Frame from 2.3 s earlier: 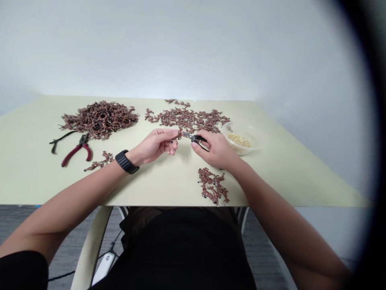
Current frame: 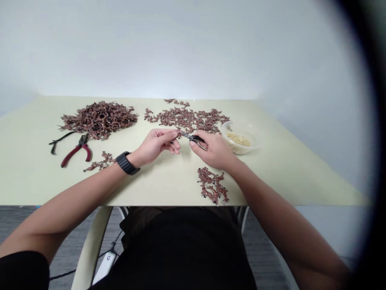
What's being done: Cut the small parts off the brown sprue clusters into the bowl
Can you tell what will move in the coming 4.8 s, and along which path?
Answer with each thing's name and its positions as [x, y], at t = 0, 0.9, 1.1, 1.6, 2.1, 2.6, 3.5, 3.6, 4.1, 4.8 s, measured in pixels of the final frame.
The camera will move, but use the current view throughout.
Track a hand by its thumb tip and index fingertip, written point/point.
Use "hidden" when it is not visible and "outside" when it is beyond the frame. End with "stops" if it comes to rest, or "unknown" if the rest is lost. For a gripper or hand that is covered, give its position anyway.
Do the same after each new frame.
left hand: [180, 134]/[181, 140] [179, 135]/[181, 138] [179, 135]/[181, 137] [179, 135]/[182, 139] [180, 135]/[182, 138] [177, 135]/[181, 125] [179, 132]/[180, 136] [179, 133]/[180, 136] [180, 138]/[181, 129] [179, 135]/[180, 137]
right hand: [190, 144]/[194, 145] [192, 144]/[198, 145] [192, 144]/[198, 145] [194, 145]/[200, 146] [190, 145]/[195, 146] [189, 134]/[188, 149] [191, 143]/[193, 141] [191, 143]/[193, 142] [191, 139]/[195, 149] [192, 142]/[194, 141]

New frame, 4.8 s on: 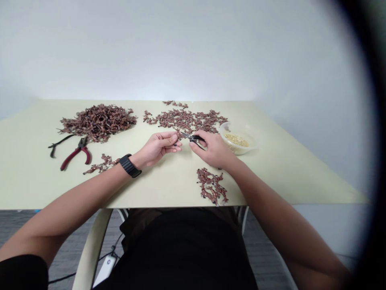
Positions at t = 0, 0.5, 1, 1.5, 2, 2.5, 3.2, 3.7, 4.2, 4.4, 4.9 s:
left hand: [178, 137]/[179, 139] [178, 137]/[180, 137] [179, 139]/[181, 137] [181, 139]/[182, 136] [181, 138]/[182, 132] [181, 140]/[182, 132] [179, 136]/[180, 133] [178, 137]/[180, 135] [179, 138]/[180, 137] [179, 138]/[180, 138] [182, 141]/[174, 138]

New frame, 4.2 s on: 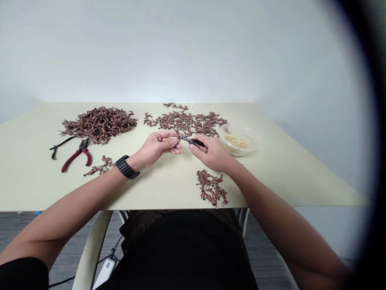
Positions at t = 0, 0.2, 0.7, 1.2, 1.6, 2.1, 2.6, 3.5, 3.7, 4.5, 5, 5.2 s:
left hand: [179, 140]/[180, 139] [179, 140]/[180, 140] [182, 143]/[174, 140] [182, 142]/[172, 142] [181, 143]/[173, 143] [182, 144]/[174, 143] [177, 142]/[183, 132] [179, 139]/[183, 144] [179, 140]/[181, 147] [178, 138]/[181, 127] [179, 141]/[187, 134] [179, 141]/[186, 133]
right hand: [190, 148]/[195, 150] [191, 147]/[194, 147] [187, 150]/[191, 147] [187, 150]/[192, 149] [187, 150]/[193, 151] [187, 149]/[195, 153] [189, 146]/[196, 155] [190, 148]/[192, 145] [190, 149]/[192, 145] [190, 141]/[192, 149] [190, 148]/[191, 143] [190, 148]/[192, 145]

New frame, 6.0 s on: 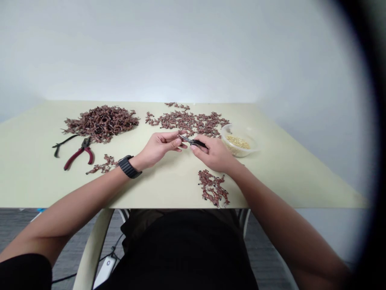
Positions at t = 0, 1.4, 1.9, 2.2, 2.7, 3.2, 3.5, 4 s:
black-handled pliers: [195, 143] [192, 152] stops
small brown plastic piece: hidden hidden [102, 126] [121, 157] [123, 156] hidden hidden hidden
left hand: [183, 141]/[188, 135] [109, 120]/[98, 119] [109, 129]/[103, 125] [125, 164]/[127, 158] [126, 158]/[127, 156] [126, 133]/[128, 138] [180, 148]/[181, 143] [181, 156]/[184, 158]
right hand: [191, 148]/[196, 151] [190, 156]/[190, 147] [186, 155]/[188, 144] unknown

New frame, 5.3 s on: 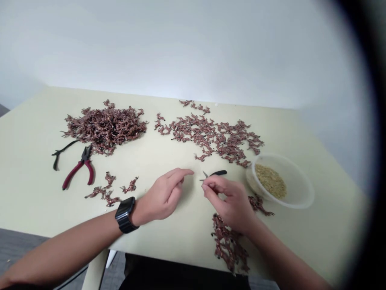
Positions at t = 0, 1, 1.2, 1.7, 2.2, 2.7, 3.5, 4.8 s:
small brown plastic piece: hidden [189, 178] [196, 179] [195, 179] [191, 174] [193, 177] [193, 178] [195, 184]
left hand: [181, 185]/[196, 174] [187, 170]/[190, 158] [193, 177]/[194, 162] [196, 183]/[196, 181] [195, 182]/[191, 176] [197, 185]/[193, 179] [197, 187]/[194, 180] [199, 184]/[198, 182]
right hand: [206, 187]/[205, 191] [194, 188]/[194, 188] [201, 180]/[199, 179] [202, 173]/[201, 174] [203, 177]/[200, 177] [199, 180]/[194, 182] [198, 180]/[195, 181] [198, 181]/[196, 173]

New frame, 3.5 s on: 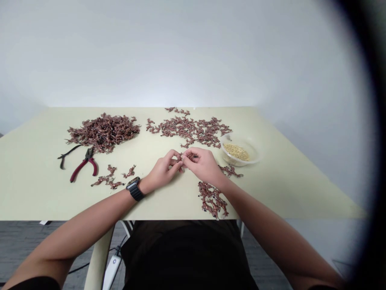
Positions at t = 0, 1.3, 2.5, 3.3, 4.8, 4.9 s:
small brown plastic piece: [180, 158] [181, 161] [173, 147] [173, 148] [185, 153] [185, 154]
left hand: [184, 163]/[181, 161] [184, 159]/[184, 161] [177, 150]/[176, 150] [176, 150]/[175, 149] [186, 152]/[187, 154] [186, 152]/[188, 155]
right hand: [184, 158]/[182, 160] [183, 157]/[182, 153] [229, 146]/[228, 148] [230, 145]/[232, 147] [191, 146]/[192, 150] [189, 148]/[190, 151]

